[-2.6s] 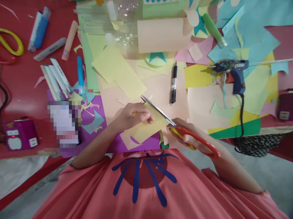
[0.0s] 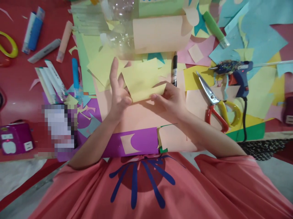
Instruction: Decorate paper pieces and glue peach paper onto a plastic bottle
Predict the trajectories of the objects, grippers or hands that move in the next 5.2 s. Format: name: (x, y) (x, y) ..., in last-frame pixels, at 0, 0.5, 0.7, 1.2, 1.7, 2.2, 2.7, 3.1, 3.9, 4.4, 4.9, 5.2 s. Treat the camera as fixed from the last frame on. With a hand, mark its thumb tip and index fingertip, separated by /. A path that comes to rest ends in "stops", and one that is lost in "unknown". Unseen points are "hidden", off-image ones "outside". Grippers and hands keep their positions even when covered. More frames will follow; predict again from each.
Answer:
pale yellow paper piece: (143, 81) (146, 95) (146, 96) (148, 98) (148, 98) (147, 99) (148, 98) (149, 99) (148, 99) (148, 99) (148, 99) (148, 104)
left hand: (131, 108)/(117, 60) (146, 101)/(139, 69) (145, 100)/(139, 69) (147, 99)/(144, 80) (145, 94)/(143, 82) (144, 93)/(144, 90) (144, 92)/(144, 86) (144, 92)/(145, 89) (144, 92)/(145, 90) (144, 92)/(145, 89) (144, 91)/(146, 89) (145, 95)/(147, 94)

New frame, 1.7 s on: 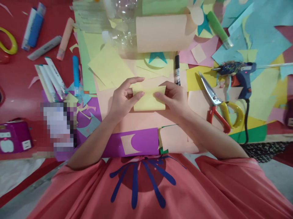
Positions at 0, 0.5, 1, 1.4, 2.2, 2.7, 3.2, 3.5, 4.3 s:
pale yellow paper piece: (149, 97) (149, 98) (150, 98) (150, 98) (150, 98) (150, 98) (150, 99) (150, 104) (148, 92)
left hand: (147, 94)/(145, 82) (146, 92)/(146, 90) (146, 92)/(146, 85) (146, 91)/(147, 88) (146, 91)/(147, 89) (146, 92)/(147, 88) (146, 91)/(148, 88) (147, 95)/(149, 93) (141, 90)/(128, 65)
right hand: (154, 93)/(157, 94) (154, 92)/(158, 97) (156, 91)/(160, 97) (156, 91)/(159, 97) (155, 91)/(159, 97) (156, 91)/(159, 97) (155, 91)/(159, 98) (153, 96)/(156, 101) (155, 92)/(161, 98)

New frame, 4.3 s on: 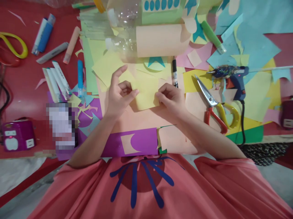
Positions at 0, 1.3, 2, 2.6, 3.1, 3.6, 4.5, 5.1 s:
pale yellow paper piece: (147, 93) (150, 87) (151, 86) (151, 86) (148, 89) (148, 90) (149, 92) (148, 103)
left hand: (141, 91)/(129, 68) (142, 91)/(141, 89) (142, 93)/(142, 80) (143, 96)/(142, 77) (140, 103)/(139, 80) (142, 109)/(139, 79) (138, 105)/(122, 68) (141, 104)/(137, 112)
right hand: (153, 93)/(159, 99) (158, 89)/(163, 94) (158, 88)/(163, 94) (158, 88)/(162, 94) (156, 90)/(161, 96) (157, 91)/(161, 95) (156, 93)/(161, 99) (159, 90)/(163, 97)

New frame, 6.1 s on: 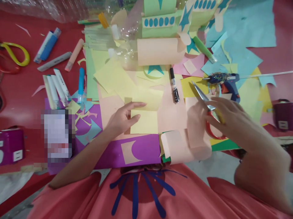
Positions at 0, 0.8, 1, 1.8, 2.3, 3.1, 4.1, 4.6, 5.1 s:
scissors with red and yellow handles: (211, 109) (220, 110) (223, 118) (190, 117) (187, 116) (188, 116) (190, 117) stops
pale yellow paper piece: (146, 111) (143, 105) (143, 108) (145, 112) stops
left hand: (139, 116)/(144, 106) (137, 113)/(139, 99) (138, 115)/(142, 100) (139, 120)/(143, 102) stops
right hand: (201, 113)/(198, 103) (217, 119)/(215, 108) (214, 121)/(214, 115) (188, 124)/(184, 113) (186, 122)/(181, 113) (188, 120)/(183, 115) stops

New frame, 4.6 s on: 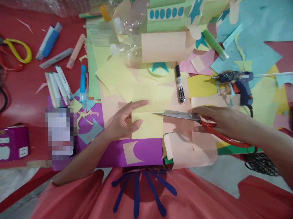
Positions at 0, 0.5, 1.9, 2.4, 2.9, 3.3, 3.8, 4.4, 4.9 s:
scissors with red and yellow handles: (196, 118) (196, 118) (195, 120) (192, 118) (189, 120) (188, 120) (185, 120) stops
right hand: (191, 126)/(189, 116) (191, 124)/(188, 116) (193, 126)/(186, 116) (190, 124)/(183, 113) (186, 127)/(181, 116) (188, 125)/(180, 115) (185, 126)/(178, 117) (184, 126)/(177, 117) (183, 125)/(178, 117)

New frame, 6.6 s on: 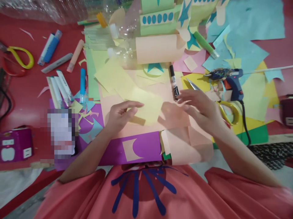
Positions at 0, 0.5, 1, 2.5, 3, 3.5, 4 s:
pale yellow paper piece: (147, 106) (144, 112) (146, 102) (147, 105) stops
left hand: (138, 107)/(142, 107) (143, 112)/(146, 99) (139, 100)/(136, 96) (140, 107)/(147, 106) (146, 111)/(144, 100) (147, 108)/(146, 105) (145, 107)/(146, 106)
right hand: (180, 106)/(178, 95) (149, 106)/(149, 102) (151, 100)/(158, 97) (149, 104)/(147, 104) (146, 107)/(146, 105) (148, 106)/(145, 106) (149, 107)/(145, 108)

